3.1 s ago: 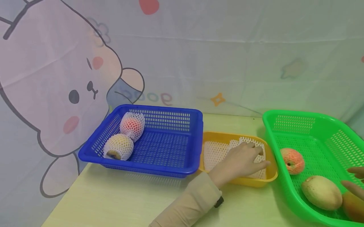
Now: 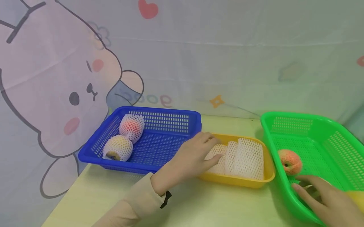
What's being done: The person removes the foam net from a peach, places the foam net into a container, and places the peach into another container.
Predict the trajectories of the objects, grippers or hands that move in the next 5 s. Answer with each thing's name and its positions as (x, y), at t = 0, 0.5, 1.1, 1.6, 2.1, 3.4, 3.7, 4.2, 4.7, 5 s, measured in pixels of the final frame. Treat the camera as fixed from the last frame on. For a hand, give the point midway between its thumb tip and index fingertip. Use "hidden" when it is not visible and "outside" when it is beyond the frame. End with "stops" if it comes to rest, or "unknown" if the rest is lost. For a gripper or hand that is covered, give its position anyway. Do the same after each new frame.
large yellow peach with red tip: (118, 149) (118, 149) (118, 149) (118, 149) (118, 149) (118, 149) (118, 149) (124, 147) stops
white foam net: (118, 148) (118, 148) (118, 148) (118, 148) (118, 148) (118, 148) (118, 148) (128, 148) stops
left hand: (218, 147) (200, 153) (178, 152) (158, 146) (137, 139) (126, 138) (125, 141) (127, 142) (129, 141) (130, 142)
right hand: (286, 178) (281, 180) stops

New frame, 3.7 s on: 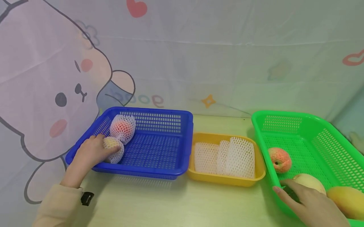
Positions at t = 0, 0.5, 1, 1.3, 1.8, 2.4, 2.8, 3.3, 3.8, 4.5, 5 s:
large yellow peach with red tip: (111, 149) (114, 149) (115, 148) (116, 147) (116, 144) (114, 144) (115, 142) (121, 139) (126, 138) (134, 138) (139, 137)
white foam net: (114, 149) (116, 149) (117, 148) (118, 148) (118, 146) (115, 145) (116, 144) (122, 140) (127, 139) (134, 137) (139, 137)
left hand: (115, 142) (118, 143) (120, 143) (121, 143) (122, 140) (121, 139) (121, 137) (125, 135) (131, 135) (138, 135) (142, 134)

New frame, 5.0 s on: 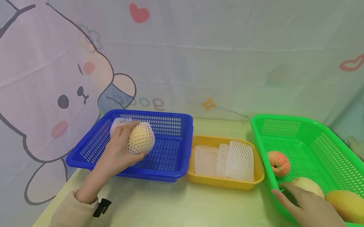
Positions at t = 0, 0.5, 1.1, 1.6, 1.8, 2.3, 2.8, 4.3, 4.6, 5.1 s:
large yellow peach with red tip: (140, 139) (148, 139) (154, 140) (166, 139) (170, 139) (178, 142) (181, 146) (190, 153) (193, 156) (197, 164)
white foam net: (142, 139) (149, 139) (154, 139) (167, 138) (170, 139) (179, 142) (182, 145) (191, 152) (194, 156) (198, 163)
left hand: (143, 137) (151, 136) (154, 135) (164, 136) (168, 137) (176, 141) (180, 144) (187, 151) (190, 154) (193, 161)
right hand: (268, 183) (268, 183) (267, 182) (266, 181) (266, 182) (267, 181) (266, 182) (244, 162) (238, 160) (233, 162)

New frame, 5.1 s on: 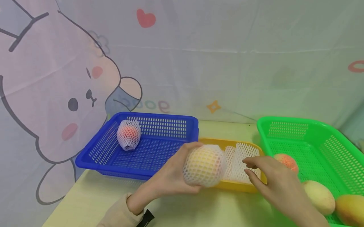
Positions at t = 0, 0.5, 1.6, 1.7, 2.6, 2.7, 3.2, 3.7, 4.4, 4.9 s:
large yellow peach with red tip: (204, 166) (209, 174) (214, 182) (213, 181) (218, 183) (218, 183) (220, 184) (223, 184) (228, 182) (231, 180)
white foam net: (204, 166) (209, 173) (214, 182) (214, 182) (217, 185) (218, 185) (219, 186) (220, 186) (223, 182) (224, 180)
left hand: (200, 163) (205, 171) (209, 177) (210, 177) (211, 178) (212, 178) (213, 180) (213, 179) (211, 176) (207, 177)
right hand: (240, 165) (234, 168) (229, 174) (228, 174) (225, 183) (224, 184) (227, 187) (230, 187) (232, 182) (234, 180)

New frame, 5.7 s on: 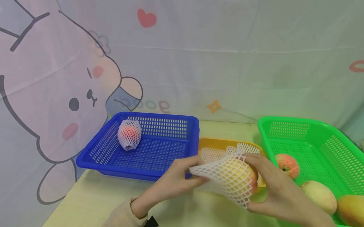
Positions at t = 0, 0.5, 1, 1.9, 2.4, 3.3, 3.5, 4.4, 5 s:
large yellow peach with red tip: (238, 178) (241, 177) (243, 176) (247, 173) (249, 172) (254, 170) (257, 168) (274, 162) (280, 159)
white foam net: (226, 178) (226, 176) (224, 175) (221, 173) (220, 171) (218, 168) (217, 167) (220, 164) (220, 156)
left hand: (205, 174) (203, 172) (202, 170) (199, 168) (198, 165) (197, 163) stops
right hand: (236, 174) (242, 173) (241, 170) (242, 169) (244, 168) (247, 168) (250, 167) (266, 161) (273, 157)

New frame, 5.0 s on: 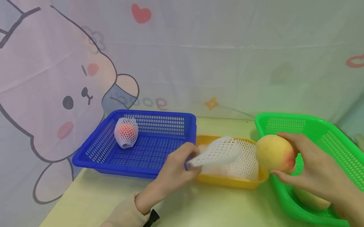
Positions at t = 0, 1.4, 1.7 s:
large yellow peach with red tip: (276, 154) (308, 157) (311, 157)
white foam net: (217, 153) (215, 144) (215, 144)
left hand: (197, 159) (203, 148) (204, 147)
right hand: (269, 153) (294, 157) (300, 155)

